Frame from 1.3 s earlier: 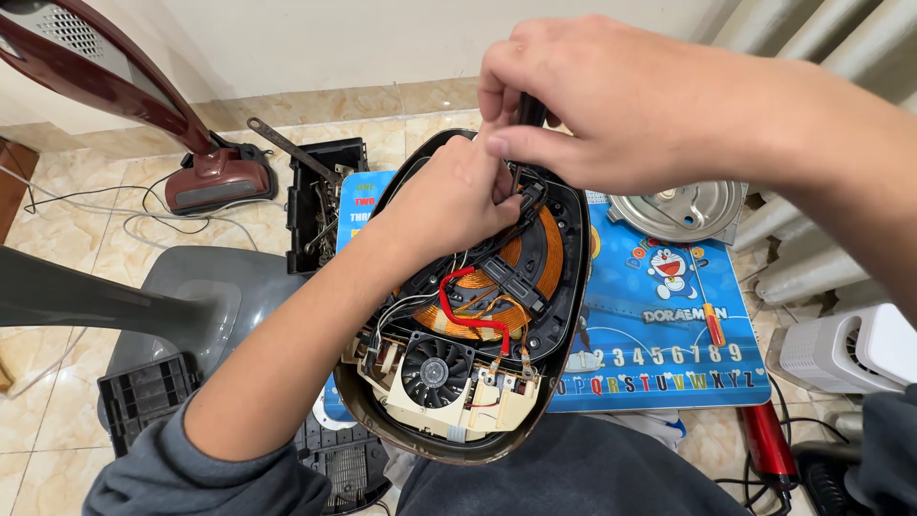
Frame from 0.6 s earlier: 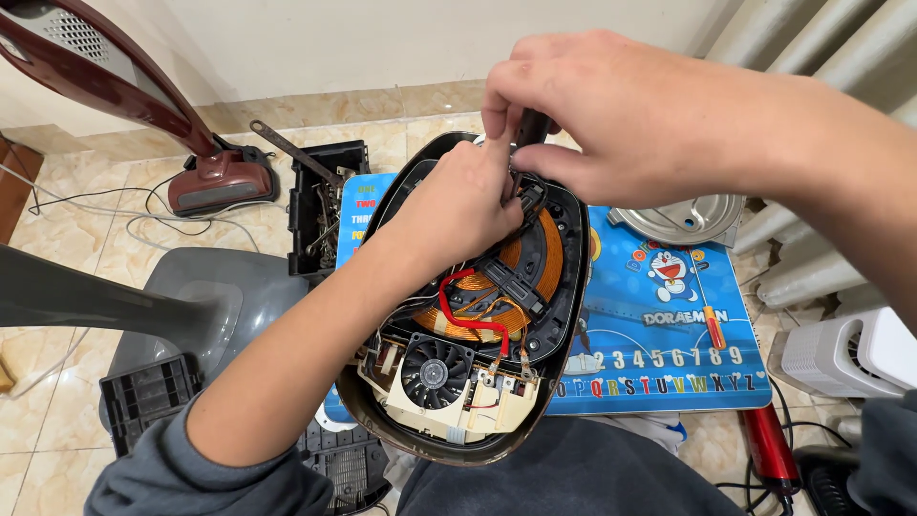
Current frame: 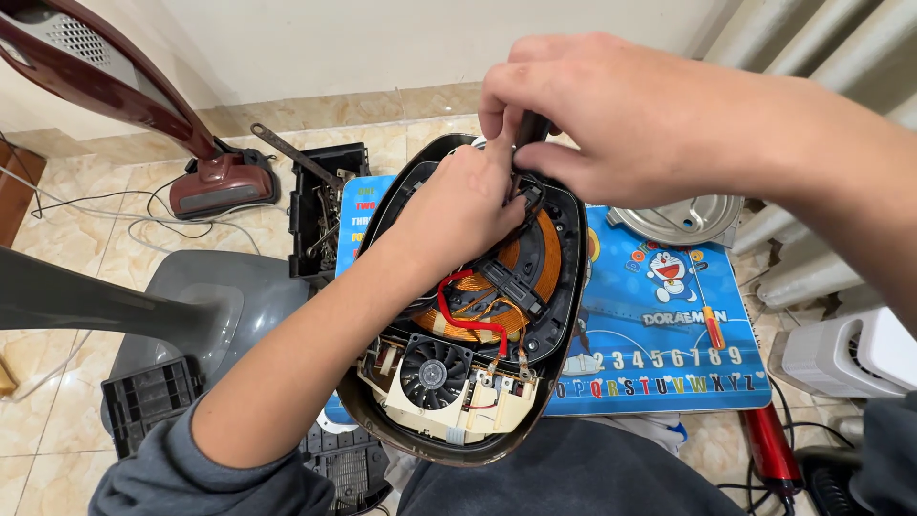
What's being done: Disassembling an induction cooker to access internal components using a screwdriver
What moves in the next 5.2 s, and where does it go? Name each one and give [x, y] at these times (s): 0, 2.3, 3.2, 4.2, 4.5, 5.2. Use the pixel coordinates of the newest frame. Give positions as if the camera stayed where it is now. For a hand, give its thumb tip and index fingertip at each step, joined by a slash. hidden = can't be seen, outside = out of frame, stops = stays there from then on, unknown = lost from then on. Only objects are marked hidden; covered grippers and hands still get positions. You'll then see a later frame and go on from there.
black-handled screwdriver: [529, 133] hidden [451, 140] [441, 148] [441, 151] [438, 143]
left hand: [513, 197]/[519, 92] [314, 366]/[315, 362] [443, 192]/[452, 183] [441, 192]/[448, 190] [446, 191]/[453, 187] [439, 190]/[443, 191]

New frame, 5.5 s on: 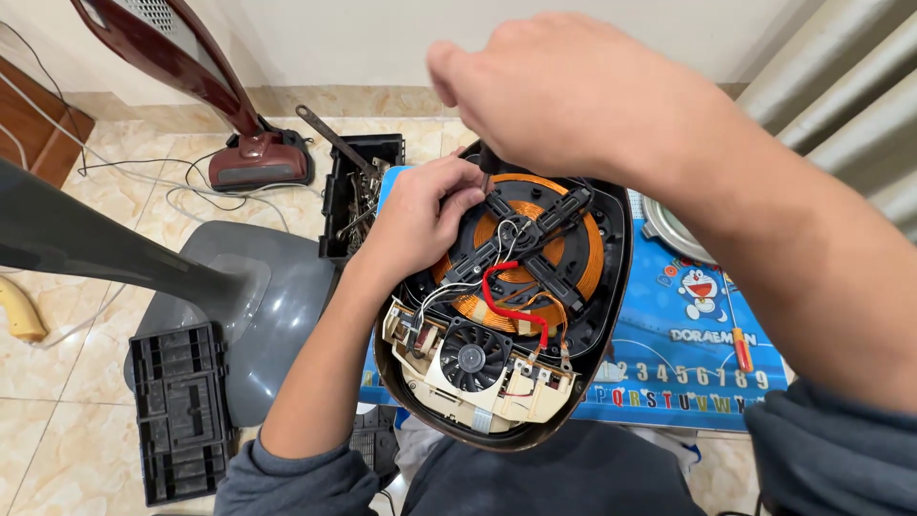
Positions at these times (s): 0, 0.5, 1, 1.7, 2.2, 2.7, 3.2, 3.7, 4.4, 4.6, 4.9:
black-handled screwdriver: [491, 155] hidden hidden [480, 138] [481, 139] [482, 140] [483, 143] [478, 127] [471, 104] [475, 110] [479, 118]
left hand: [478, 193]/[479, 195] [482, 150]/[486, 150] [493, 156]/[479, 144] [507, 158]/[486, 145] [514, 162]/[490, 145] [511, 158]/[482, 145] [512, 164]/[493, 146] [503, 158]/[481, 156] [501, 159]/[485, 156] [501, 157]/[484, 151] [502, 159]/[486, 146]
right hand: [471, 97]/[481, 92] [466, 121]/[452, 80] [458, 100]/[447, 63] [466, 84]/[454, 54] [459, 88]/[456, 64] [464, 87]/[465, 70] [464, 91]/[465, 75] [456, 96]/[467, 79] [433, 100]/[485, 93] [440, 98]/[493, 103] [452, 90]/[490, 102]

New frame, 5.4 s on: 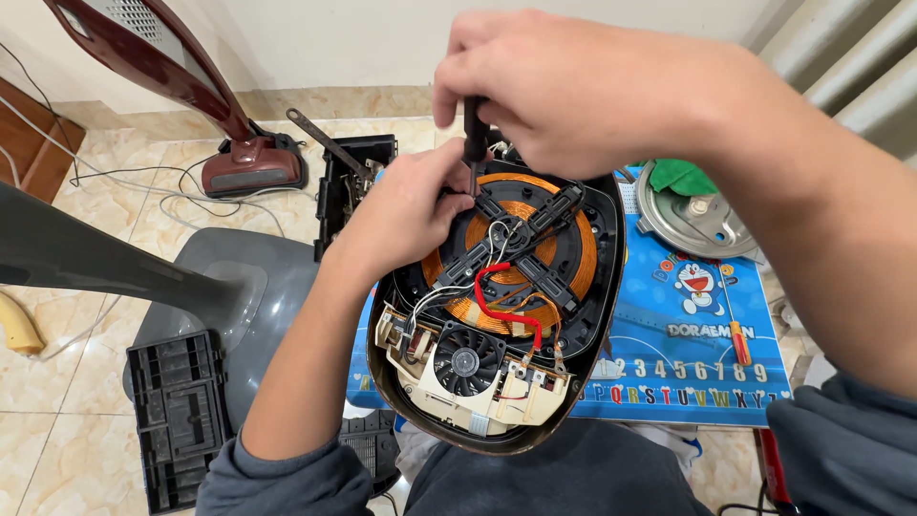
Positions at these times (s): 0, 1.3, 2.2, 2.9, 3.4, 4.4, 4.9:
black-handled screwdriver: [474, 132] [725, 239] [488, 229] [488, 224] [481, 228] [465, 259] hidden
left hand: [463, 202]/[469, 174] [363, 386]/[359, 373] [456, 274]/[467, 262] [456, 276]/[473, 262] [457, 277]/[473, 262] [467, 282]/[474, 263] [466, 241]/[476, 224]
right hand: [482, 109]/[450, 124] [785, 239]/[769, 238] [523, 210]/[522, 166] [516, 203]/[521, 162] [497, 173]/[497, 193] [447, 211]/[472, 191] [482, 225]/[469, 206]

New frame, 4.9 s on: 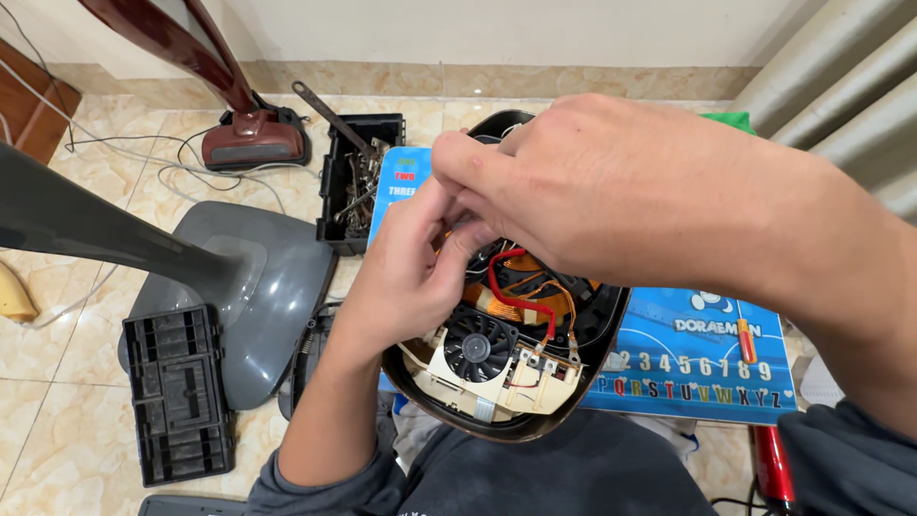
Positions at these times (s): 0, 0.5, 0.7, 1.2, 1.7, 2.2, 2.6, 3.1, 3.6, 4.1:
black-handled screwdriver: hidden hidden hidden hidden hidden hidden hidden [497, 228] [665, 232] [758, 301]
left hand: [486, 222]/[497, 204] [510, 225]/[487, 216] [499, 235]/[494, 231] [503, 238]/[479, 233] [508, 231]/[484, 223] [520, 233]/[468, 231] [495, 255]/[489, 231] [476, 261]/[473, 235] [479, 252]/[487, 250] [482, 259]/[487, 267]
right hand: [505, 204]/[491, 184] [533, 217]/[507, 235] [534, 219]/[499, 231] [478, 230]/[514, 214] [539, 230]/[490, 217] [522, 227]/[493, 219] [475, 212]/[507, 195] [607, 226]/[519, 234] [827, 232]/[799, 267] [827, 324]/[841, 338]

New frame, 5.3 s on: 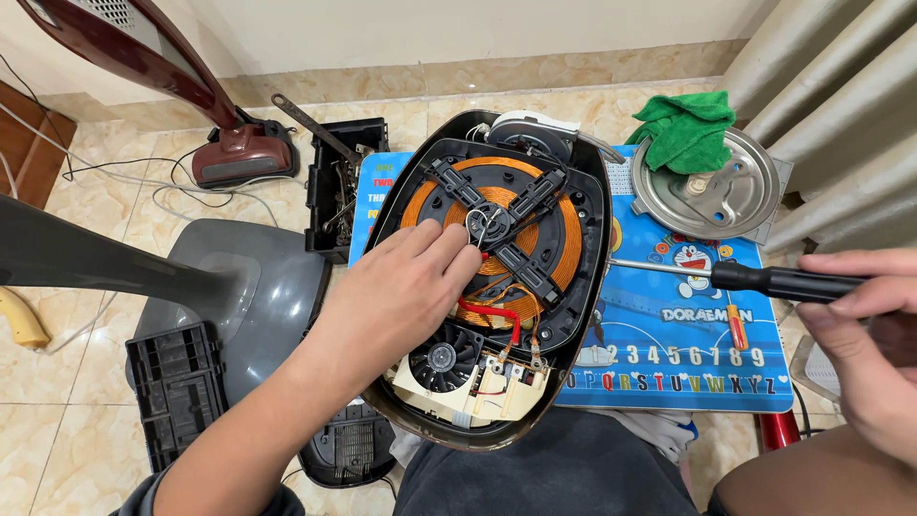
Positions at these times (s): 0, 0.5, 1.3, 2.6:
left hand: [449, 266]/[449, 277] [449, 265]/[449, 276] [450, 269]/[453, 274] [437, 252]/[459, 245]

